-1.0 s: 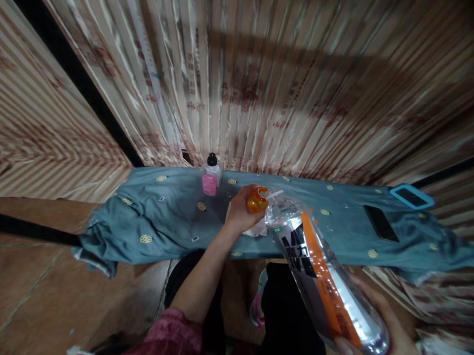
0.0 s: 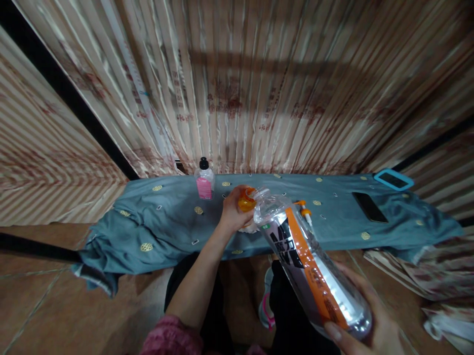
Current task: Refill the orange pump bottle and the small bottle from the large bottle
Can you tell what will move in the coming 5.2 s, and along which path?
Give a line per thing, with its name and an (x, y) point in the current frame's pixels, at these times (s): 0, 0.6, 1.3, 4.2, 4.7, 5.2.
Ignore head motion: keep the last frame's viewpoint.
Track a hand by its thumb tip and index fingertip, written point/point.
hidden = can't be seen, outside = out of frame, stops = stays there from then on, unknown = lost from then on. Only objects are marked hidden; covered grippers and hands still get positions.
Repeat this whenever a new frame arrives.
large clear bottle with silver and orange label: (313, 266) (315, 261) (311, 264) (314, 254) (311, 253) (317, 256)
right hand: (326, 310)/(332, 268) (331, 303)/(337, 260) (341, 333)/(329, 257) (337, 296)/(337, 256) (331, 303)/(338, 258) (339, 296)/(340, 258)

